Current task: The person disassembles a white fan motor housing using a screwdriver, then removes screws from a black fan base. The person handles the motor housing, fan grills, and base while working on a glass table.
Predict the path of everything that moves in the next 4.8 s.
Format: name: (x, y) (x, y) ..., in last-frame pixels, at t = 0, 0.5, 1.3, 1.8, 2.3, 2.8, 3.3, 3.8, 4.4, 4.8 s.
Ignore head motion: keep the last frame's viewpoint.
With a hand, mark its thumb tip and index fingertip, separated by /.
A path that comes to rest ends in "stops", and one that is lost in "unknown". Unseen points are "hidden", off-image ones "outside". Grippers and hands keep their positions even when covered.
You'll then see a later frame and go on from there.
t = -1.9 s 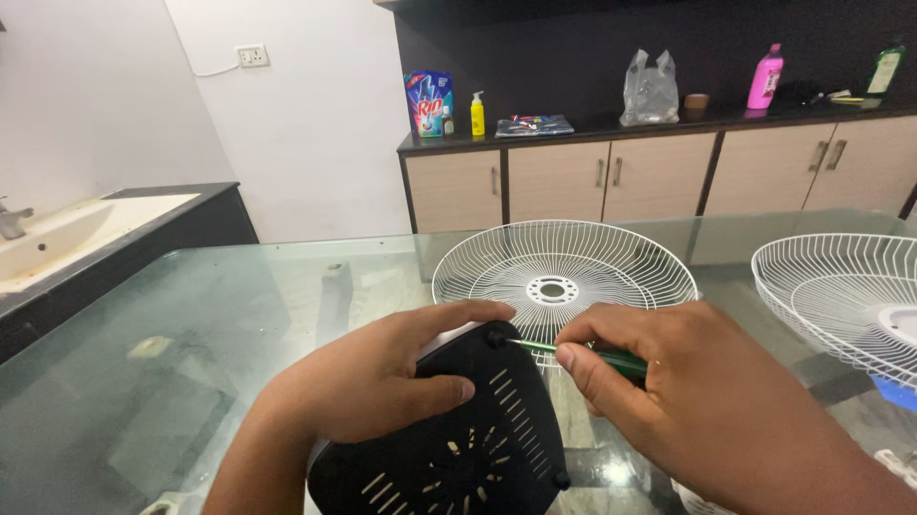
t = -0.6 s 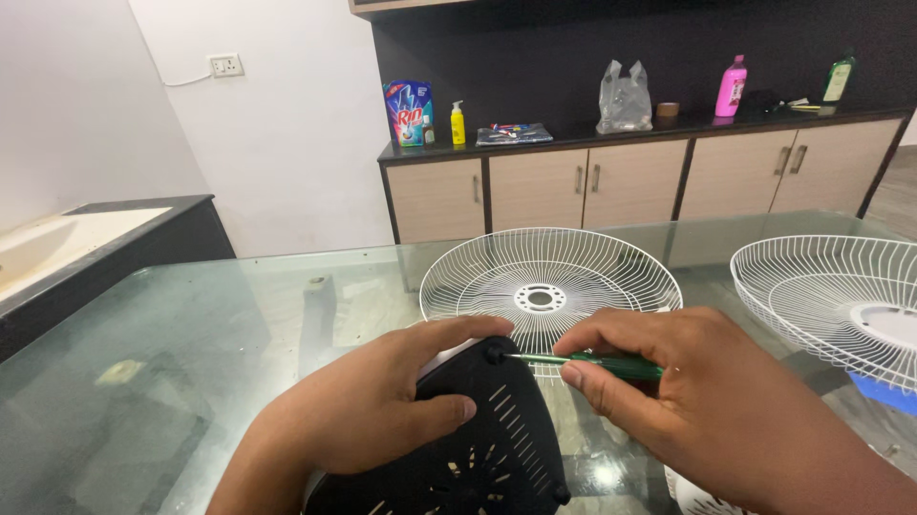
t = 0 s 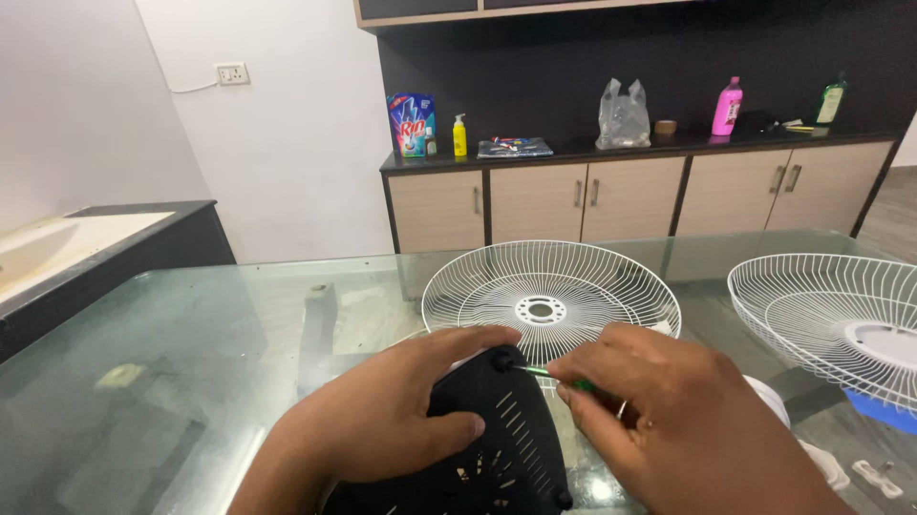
green-handled screwdriver: (577, 382) (597, 381) (582, 399) (576, 405) (576, 400) (567, 402) (554, 397) (573, 392) (579, 388) (566, 398)
black and white fan base: (466, 461) (470, 456) (479, 454) (464, 463) (451, 475) (444, 484) stops
small black rubber foot: (502, 360) (503, 361) (505, 361) (498, 364) (496, 363) (486, 372) (485, 370) (490, 366) (489, 361) (485, 369)
left hand: (466, 430)/(507, 332) (476, 425)/(513, 338) (472, 424)/(499, 345) (471, 430)/(508, 339) (453, 430)/(481, 347) (450, 442)/(499, 339) (460, 442)/(505, 337) (447, 431)/(494, 357) (461, 430)/(512, 347) (455, 437)/(504, 351)
right hand: (582, 411)/(579, 389) (577, 390)/(567, 372) (561, 410)/(537, 382) (560, 414)/(537, 385) (566, 418)/(572, 400) (550, 400)/(579, 418) (527, 407)/(539, 379) (545, 399)/(552, 352) (543, 378)/(558, 363) (527, 400)/(554, 384)

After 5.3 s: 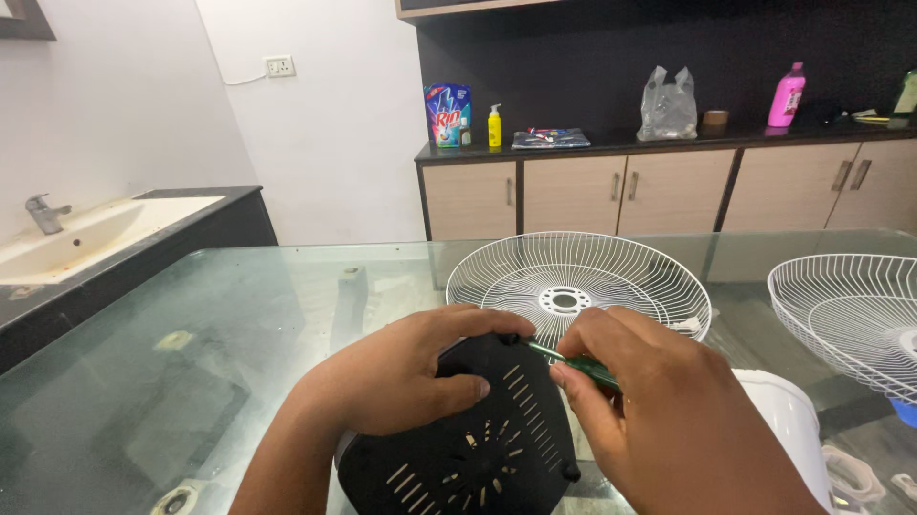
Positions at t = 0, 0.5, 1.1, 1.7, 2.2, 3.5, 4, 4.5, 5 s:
green-handled screwdriver: (587, 368) (589, 362) (599, 364) (602, 367) (604, 370) (584, 366) (586, 366) (585, 369) (553, 349)
right hand: (557, 376)/(576, 355) (573, 375)/(600, 342) (567, 349)/(575, 340) (568, 357)/(579, 347) (561, 351)/(576, 352) (559, 368)/(562, 340) (557, 373)/(566, 350) (557, 369)/(567, 359) (550, 348)/(570, 363)

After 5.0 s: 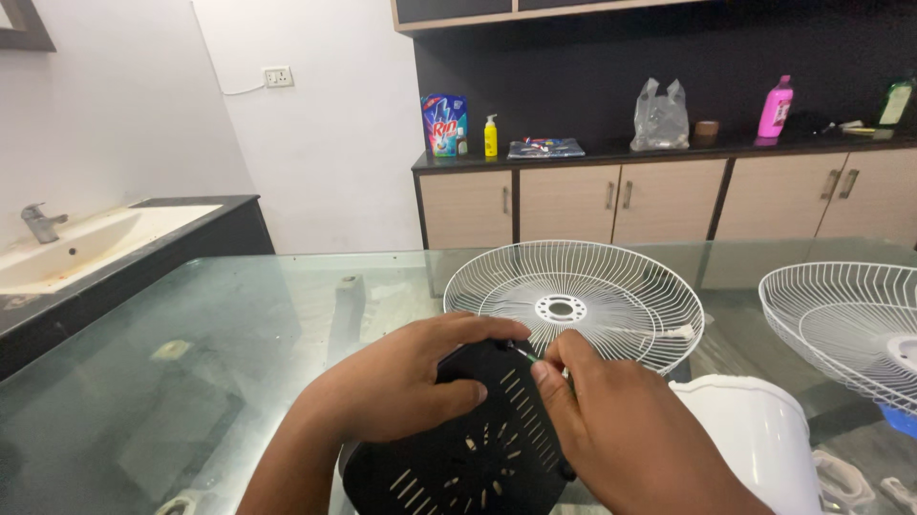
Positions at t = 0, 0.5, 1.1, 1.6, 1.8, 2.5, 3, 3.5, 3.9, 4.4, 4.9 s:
green-handled screwdriver: (545, 365) (525, 355) (522, 356) (531, 363) (577, 365) (593, 353) (603, 373) (578, 394) (587, 394) (589, 382) (607, 363)
black and white fan base: (464, 445) (466, 443) (469, 450) (468, 458) (479, 459) (488, 465) (493, 453) (492, 466) stops
small black rubber foot: (503, 343) (507, 344) (496, 347) (505, 349) (509, 349) (524, 352) (527, 342) (531, 358) (534, 372) (540, 360) (540, 360)
left hand: (467, 402)/(512, 334) (473, 401)/(518, 328) (486, 358)/(505, 342) (495, 358)/(509, 343) (486, 371)/(510, 349) (521, 364)/(527, 339) (521, 357)/(532, 330) (518, 366)/(523, 320) (518, 366)/(520, 312) (522, 358)/(518, 300) (530, 355)/(530, 300)
right hand: (541, 363)/(561, 378) (529, 360)/(538, 385) (521, 365)/(539, 378) (537, 381)/(560, 395) (564, 366)/(572, 382) (569, 370)/(587, 383) (540, 380)/(540, 331) (521, 397)/(516, 353) (526, 390)/(538, 355) (552, 387)/(554, 338) (553, 369)/(566, 311)

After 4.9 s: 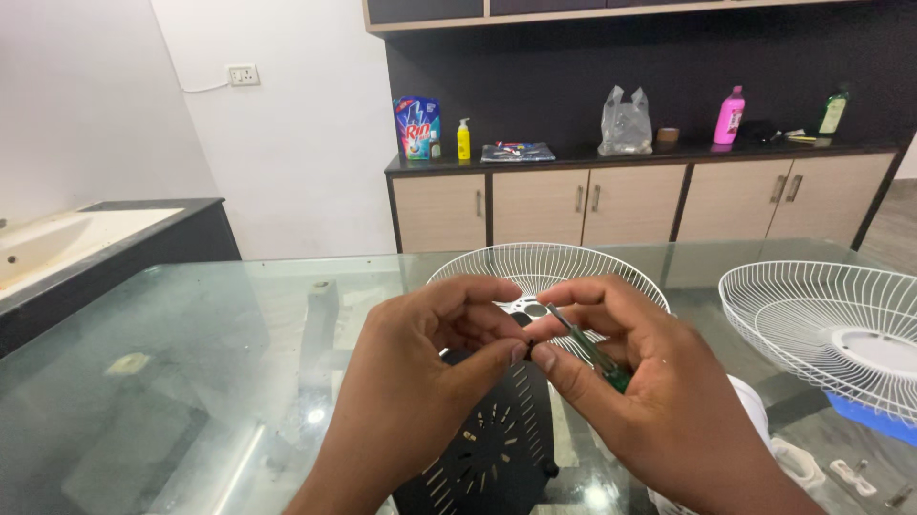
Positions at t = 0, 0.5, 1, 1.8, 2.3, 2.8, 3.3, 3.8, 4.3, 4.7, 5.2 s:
green-handled screwdriver: (593, 352) (595, 340) (596, 343) (577, 350) (590, 355) (561, 357) (550, 375) outside outside outside (757, 501)
small black rubber foot: (527, 351) (528, 346) (527, 354) (526, 367) hidden hidden hidden hidden outside outside outside
left hand: (518, 345)/(518, 289) (514, 343)/(513, 293) (515, 350)/(513, 300) (512, 356)/(515, 315) (516, 361)/(516, 320) (521, 378)/(515, 347) (516, 380)/(517, 327) (440, 264)/(426, 250) outside unknown
right hand: (541, 359)/(552, 302) (534, 360)/(546, 320) (538, 369)/(545, 344) (532, 382)/(543, 358) (538, 381)/(555, 369) (556, 380)/(577, 373) (544, 395)/(574, 377) (914, 493)/outside outside outside outside/(742, 456)

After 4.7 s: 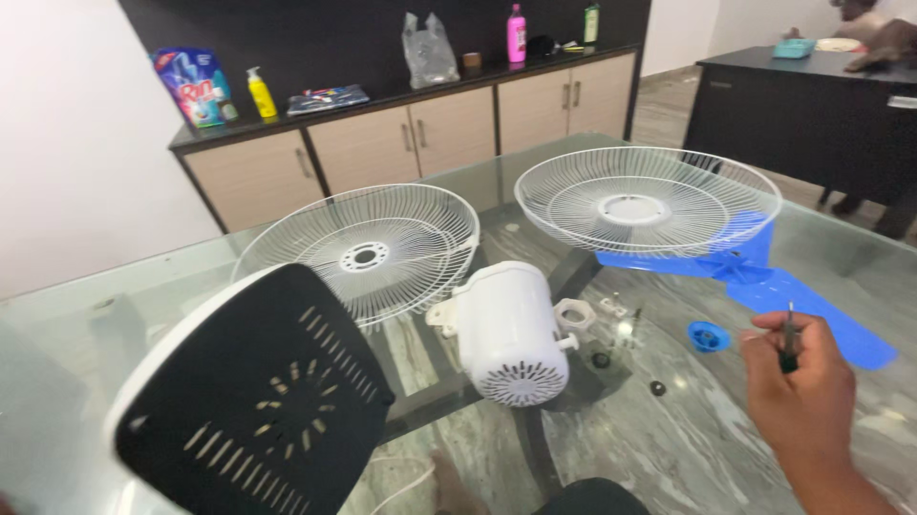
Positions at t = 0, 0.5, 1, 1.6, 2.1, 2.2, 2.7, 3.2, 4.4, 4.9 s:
green-handled screwdriver: (789, 342) (528, 358) (377, 383) (377, 400) (372, 416) (387, 419) (360, 441) (309, 460) (317, 437) (343, 430)
black and white fan base: (258, 401) (258, 401) (231, 397) (205, 406) (165, 398) (159, 412) (190, 406) (196, 409) (221, 409) (215, 409)
right hand: (752, 337)/(765, 337) (544, 381)/(514, 328) (366, 393)/(371, 372) (361, 405)/(368, 387) (369, 438)/(368, 402) (380, 432)/(373, 402) (335, 441)/(341, 436) (292, 473)/(297, 438) (303, 450)/(295, 423) (332, 441)/(334, 412)

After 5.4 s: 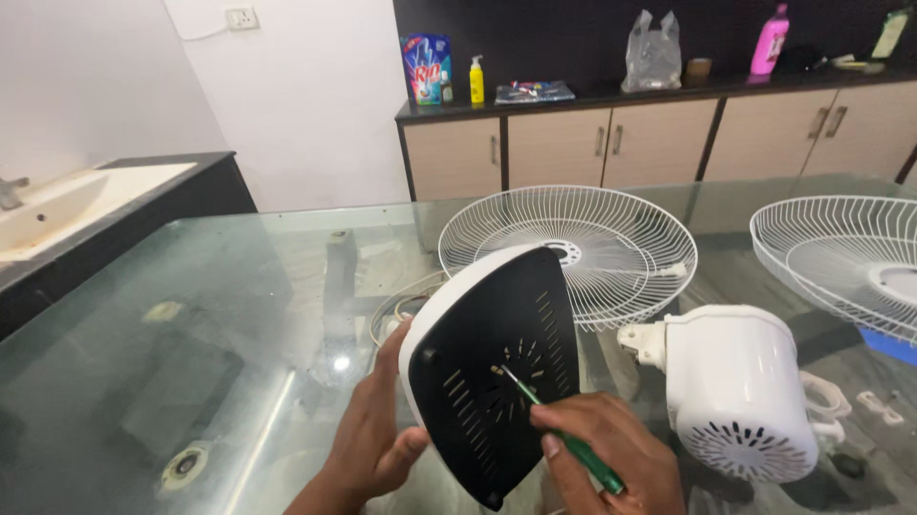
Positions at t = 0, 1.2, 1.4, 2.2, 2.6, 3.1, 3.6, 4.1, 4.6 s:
green-handled screwdriver: (566, 433) (520, 412) (519, 399) (514, 384) (508, 378) (506, 380) (507, 378) (486, 379) (477, 380)
black and white fan base: (493, 372) (485, 361) (481, 362) (483, 361) (486, 356) (483, 356) (486, 355) (489, 346) (487, 347)
left hand: (422, 418)/(412, 322) (483, 326)/(483, 257) (473, 324)/(479, 250) (461, 314)/(480, 260) (458, 316)/(484, 258) stops
right hand: (553, 436)/(545, 413) (508, 441)/(490, 411) (508, 428)/(500, 392) (509, 405)/(513, 377) (508, 398)/(507, 368) (502, 396)/(504, 366) (501, 396)/(505, 368) (488, 391)/(493, 378) (487, 411)/(485, 373)

